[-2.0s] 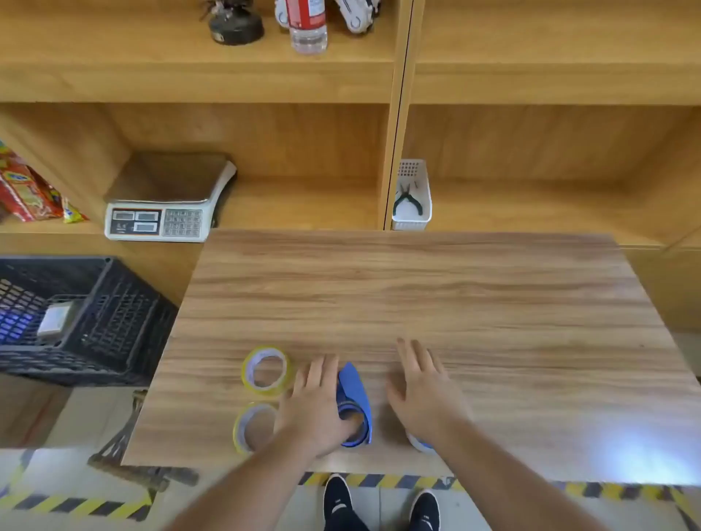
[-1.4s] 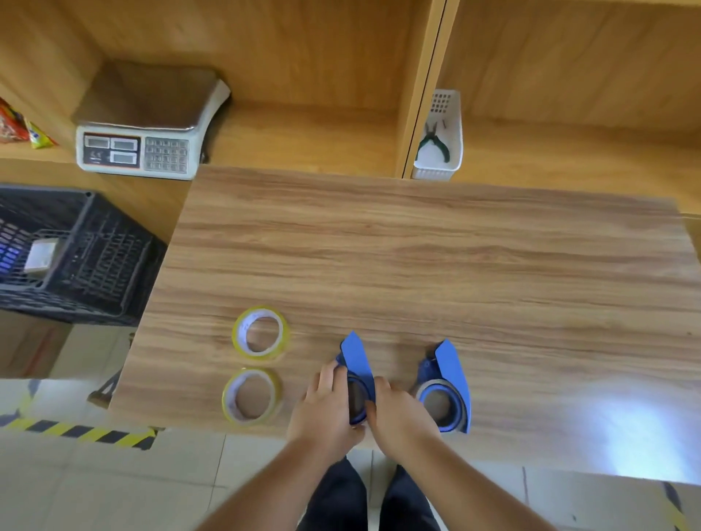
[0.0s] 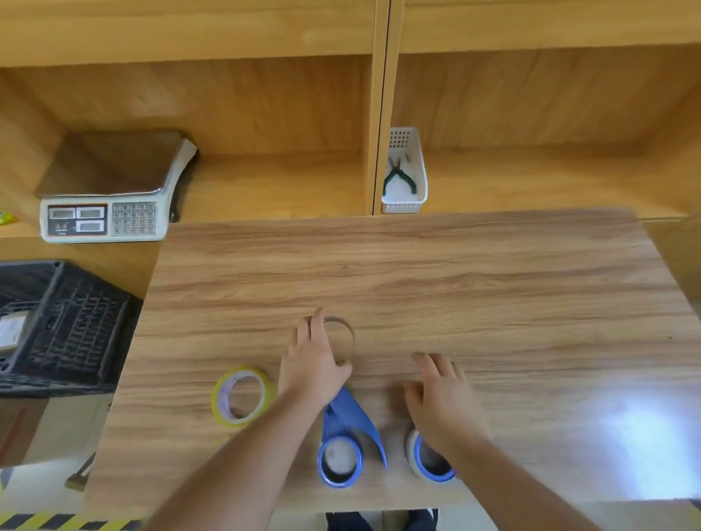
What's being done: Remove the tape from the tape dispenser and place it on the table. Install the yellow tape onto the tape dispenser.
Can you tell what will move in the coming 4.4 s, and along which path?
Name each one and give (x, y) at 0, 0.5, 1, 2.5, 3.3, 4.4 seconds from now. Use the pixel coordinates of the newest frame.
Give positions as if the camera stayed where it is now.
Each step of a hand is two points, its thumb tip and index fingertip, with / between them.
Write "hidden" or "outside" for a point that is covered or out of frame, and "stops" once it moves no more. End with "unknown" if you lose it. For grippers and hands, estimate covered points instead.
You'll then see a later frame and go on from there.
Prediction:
blue tape dispenser: (434, 460) (434, 460) (445, 429) (463, 437) stops
thin red-printed tape roll: (333, 340) (341, 320) stops
clear tape roll with white core: (427, 458) (427, 458) (433, 454) (459, 462) (440, 323) (435, 321)
left hand: (351, 360)/(321, 309) (356, 337)/(330, 294) (449, 454)/(419, 384) (471, 492)/(457, 414) (455, 341)/(435, 287) (281, 399)/(212, 372)
right hand: (413, 380)/(416, 351) (474, 401)/(480, 380) (460, 431)/(464, 410) (465, 410)/(469, 401) (499, 358)/(522, 325) (352, 398)/(367, 356)

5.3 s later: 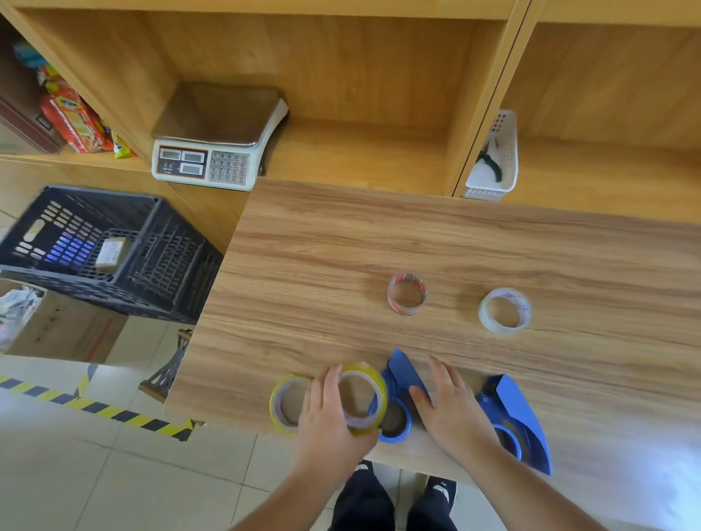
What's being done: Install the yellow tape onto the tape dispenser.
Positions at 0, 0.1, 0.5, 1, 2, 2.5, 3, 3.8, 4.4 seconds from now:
blue tape dispenser: (512, 423) (512, 423) (512, 423) (512, 423) (512, 423) (512, 423) (514, 425) (503, 422) (508, 445)
yellow tape roll: (359, 396) (373, 411) (393, 419) stops
yellow tape roll: (292, 403) (292, 403) (292, 403) (292, 403) (310, 393) (481, 429) (503, 447) (491, 450) (498, 453)
left hand: (382, 432)/(341, 366) (393, 446)/(353, 382) (421, 447)/(370, 392) (422, 436)/(366, 389) (333, 416)/(283, 374) (520, 477)/(460, 397) (542, 482)/(488, 416) (477, 453)/(437, 411) (390, 408)/(367, 387)
right hand: (415, 383)/(429, 350) (418, 388)/(429, 356) (440, 393)/(447, 365) (439, 395)/(446, 365) (413, 392)/(424, 354) (558, 411)/(557, 391) (565, 434)/(564, 409) (507, 417)/(509, 388) (411, 404)/(428, 374)

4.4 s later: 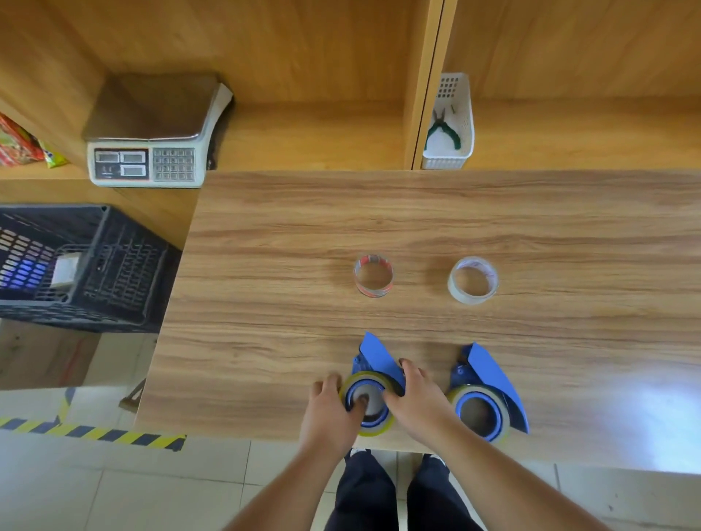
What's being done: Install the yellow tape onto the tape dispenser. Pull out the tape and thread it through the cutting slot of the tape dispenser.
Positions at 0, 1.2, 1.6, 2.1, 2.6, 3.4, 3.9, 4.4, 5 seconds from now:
blue tape dispenser: (375, 379) (494, 323) (589, 381) (639, 416) (650, 441) (634, 444) (611, 462) (563, 486) (445, 427)
yellow tape roll: (368, 402) (474, 366) (591, 445) outside outside outside outside outside (437, 473)
left hand: (365, 393)/(341, 375) (451, 364)/(439, 336) (605, 429)/(588, 360) outside outside (644, 357)/(655, 373) (551, 312)/(550, 327) (503, 407)/(529, 415) (382, 355)/(387, 363)
right hand: (385, 387)/(401, 354) (484, 366)/(474, 335) (602, 446)/(584, 436) (685, 505)/(585, 444) (659, 509)/(623, 507) (620, 482)/(601, 471) outside/(579, 504) outside/(551, 527) (460, 494)/(434, 485)

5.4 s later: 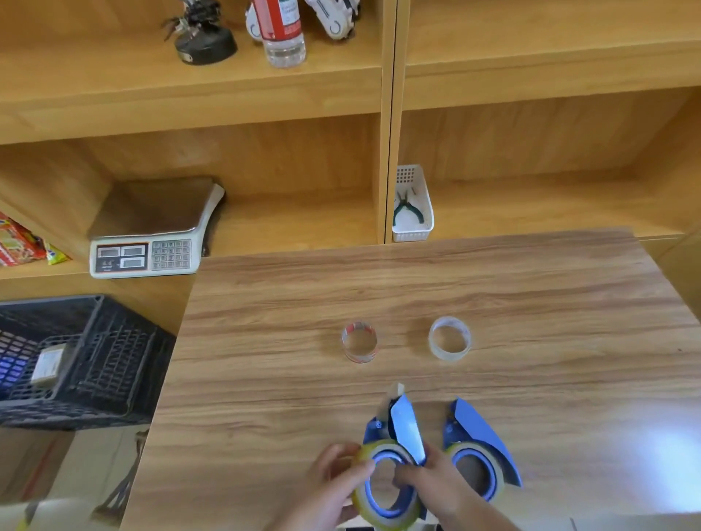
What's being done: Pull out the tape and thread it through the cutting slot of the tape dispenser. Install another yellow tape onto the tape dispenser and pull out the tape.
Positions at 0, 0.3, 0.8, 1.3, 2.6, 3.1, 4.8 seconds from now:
blue tape dispenser: (395, 449) (380, 443) (373, 436) (372, 439) (408, 470) stops
blue tape dispenser: (475, 448) (475, 448) (475, 448) (475, 448) (484, 441) (529, 392) (584, 487)
yellow tape roll: (386, 484) (376, 478) (373, 475) (367, 476) (358, 478) stops
yellow tape roll: (472, 473) (472, 473) (472, 473) (472, 473) (484, 471) (529, 424) outside
left hand: (383, 470)/(370, 461) (367, 470)/(355, 456) (366, 445)/(341, 443) (354, 455)/(338, 437) (474, 463)/(455, 441) (527, 426)/(509, 412) (583, 402)/(598, 414)
right hand: (397, 488)/(390, 469) (379, 467)/(388, 441) (378, 458)/(388, 424) (372, 451)/(389, 424) (499, 461)/(496, 424) (536, 413)/(529, 393) outside/(555, 487)

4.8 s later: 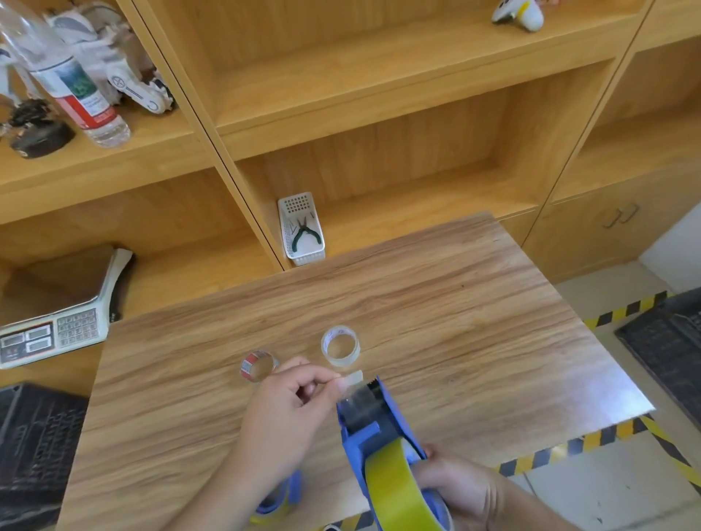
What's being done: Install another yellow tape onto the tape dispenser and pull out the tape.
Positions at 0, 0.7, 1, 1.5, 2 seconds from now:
blue tape dispenser: (383, 451) (369, 470) (371, 457) (373, 443) (347, 442)
yellow tape roll: (405, 489) (395, 504) (379, 497) (371, 473) (349, 466)
left hand: (344, 382)/(348, 390) (343, 430)/(343, 425) (343, 441)/(351, 441) (319, 462)/(321, 462) (328, 465)/(327, 458)
right hand: (391, 488)/(356, 457) (396, 511)/(349, 473) unknown

